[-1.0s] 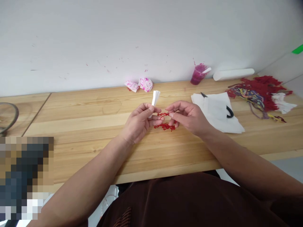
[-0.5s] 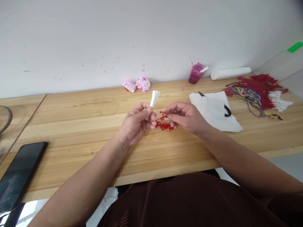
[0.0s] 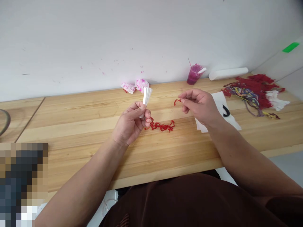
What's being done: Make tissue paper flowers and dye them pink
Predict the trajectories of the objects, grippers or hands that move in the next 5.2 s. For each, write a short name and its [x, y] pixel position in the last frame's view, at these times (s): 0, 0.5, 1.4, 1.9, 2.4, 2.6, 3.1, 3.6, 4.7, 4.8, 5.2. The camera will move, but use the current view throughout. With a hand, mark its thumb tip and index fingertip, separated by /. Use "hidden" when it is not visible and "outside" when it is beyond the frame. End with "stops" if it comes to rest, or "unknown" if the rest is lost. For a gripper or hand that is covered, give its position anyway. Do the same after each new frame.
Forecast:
pleated white tissue strip: [145, 103] [152, 106] [157, 109] [161, 113] [160, 112] [162, 112] [164, 115] [158, 112] [163, 122] [162, 120] [157, 112]
short red yarn strand: [177, 101] [174, 103] [173, 113] [167, 124] [168, 120] [167, 119] [169, 121] [164, 122] [169, 119] stops
left hand: [146, 106]/[143, 108] [154, 110]/[150, 112] [158, 114]/[154, 115] [163, 118]/[158, 118] [161, 117]/[156, 118] [162, 119]/[158, 120] [164, 118]/[158, 119] [155, 115]/[153, 115] [161, 121]/[160, 120] [159, 121]/[159, 120] [153, 116]/[153, 115]
right hand: [180, 101]/[180, 98] [175, 103]/[176, 100] [173, 126]/[175, 126] [167, 125]/[170, 126] [172, 110]/[176, 112] [175, 105]/[178, 106] [173, 110]/[174, 112] [169, 125]/[169, 129] [171, 118]/[173, 121] [172, 116]/[174, 119] [175, 121]/[178, 121]

